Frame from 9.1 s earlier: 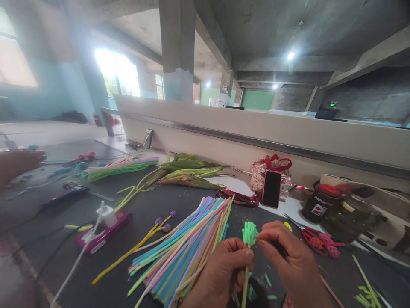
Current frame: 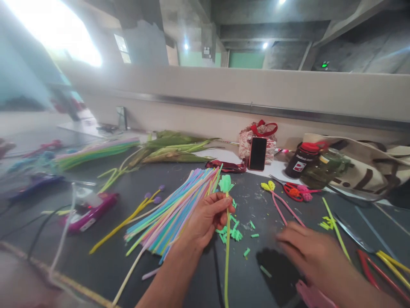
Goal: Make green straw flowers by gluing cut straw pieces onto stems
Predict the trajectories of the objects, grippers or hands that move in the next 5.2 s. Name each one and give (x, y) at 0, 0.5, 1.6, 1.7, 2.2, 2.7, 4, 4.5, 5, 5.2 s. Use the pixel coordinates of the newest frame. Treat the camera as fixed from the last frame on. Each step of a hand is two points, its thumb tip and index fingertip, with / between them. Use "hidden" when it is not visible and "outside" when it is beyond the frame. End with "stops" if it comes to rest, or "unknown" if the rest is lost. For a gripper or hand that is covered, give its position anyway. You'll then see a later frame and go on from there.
green straw flower on stem: (227, 197) (228, 198) (238, 207) (238, 207) (240, 206) (235, 201) (242, 208) (242, 207) (238, 206) (238, 205)
left hand: (231, 199)/(229, 205) (231, 199)/(229, 205) (241, 210)/(239, 216) (241, 210)/(239, 218) (244, 213)/(242, 220) (237, 205)/(239, 210) (240, 214)/(242, 223) (244, 212)/(244, 223) (244, 209)/(234, 218) (243, 213)/(234, 219)
right hand: (284, 247)/(279, 248) (237, 221)/(232, 227) (249, 201)/(249, 204) (249, 201)/(248, 204) (248, 199)/(246, 201) (254, 197)/(253, 193) (242, 214)/(236, 213) (243, 213)/(235, 211) (240, 209)/(234, 209) (237, 207)/(234, 211)

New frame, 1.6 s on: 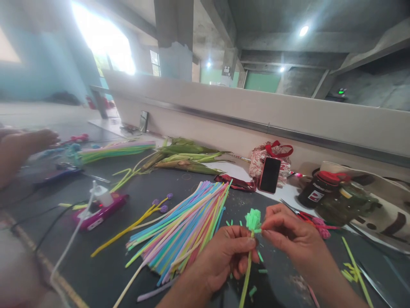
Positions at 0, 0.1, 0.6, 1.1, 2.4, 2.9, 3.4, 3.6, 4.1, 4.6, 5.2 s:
left hand: (256, 241)/(252, 247) (256, 241)/(252, 249) (259, 245)/(256, 253) (251, 234)/(252, 240) (256, 247)/(255, 256) (259, 245)/(256, 256) (258, 240)/(246, 248) (256, 244)/(246, 249) (254, 242)/(247, 245) (252, 237)/(244, 238) (253, 245)/(246, 246)
right hand: (265, 232)/(265, 235) (265, 232)/(264, 235) (264, 230)/(262, 231) (272, 229)/(270, 223) (257, 247)/(249, 242) (259, 246)/(249, 241) (256, 240)/(248, 238) (253, 237)/(248, 241) (256, 242)/(247, 239) (252, 236)/(248, 231) (255, 236)/(254, 239)

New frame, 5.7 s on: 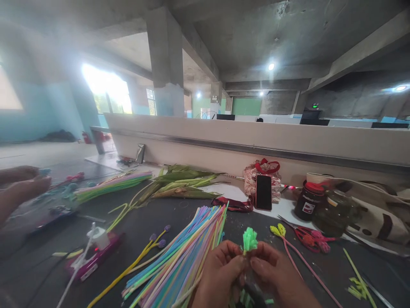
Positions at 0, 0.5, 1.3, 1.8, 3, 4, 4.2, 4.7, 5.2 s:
green straw flower on stem: (247, 253) (251, 255) (257, 265) (267, 275) (265, 271) (241, 258) (242, 264) stops
left hand: (247, 257)/(240, 260) (249, 260)/(243, 262) (250, 265)/(241, 266) (255, 278)/(260, 282) (257, 270)/(258, 276) (237, 255)/(242, 255) (241, 260)/(244, 258) (247, 264)/(246, 259) (247, 261)/(246, 269)
right hand: (250, 262)/(247, 257) (246, 256)/(248, 261) (260, 287)/(252, 275) (280, 303)/(260, 248) (270, 295)/(257, 241) (235, 280)/(241, 292) (237, 287)/(244, 301) (241, 279)/(247, 296) (242, 283)/(249, 295)

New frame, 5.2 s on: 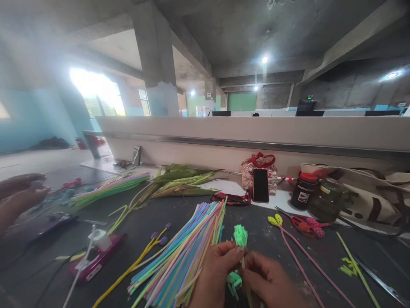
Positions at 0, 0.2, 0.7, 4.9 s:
left hand: (243, 250)/(243, 257) (242, 247)/(243, 254) (249, 252)/(249, 272) (241, 242)/(244, 250)
right hand: (239, 269)/(246, 280) (238, 273)/(243, 284) (252, 253)/(256, 263) unknown

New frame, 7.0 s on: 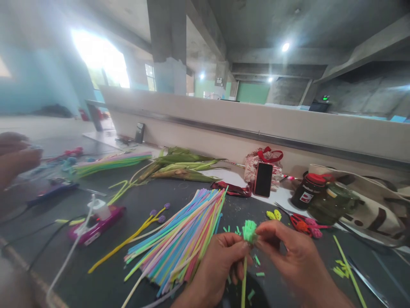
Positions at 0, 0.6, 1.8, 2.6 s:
green straw flower on stem: (247, 245) (246, 245) (244, 243) (244, 224)
left hand: (250, 244)/(249, 259) (249, 244)/(249, 260) (247, 242)/(242, 254) (245, 227)/(243, 228)
right hand: (259, 244)/(258, 242) (255, 241)/(256, 241) (247, 243)/(246, 241) unknown

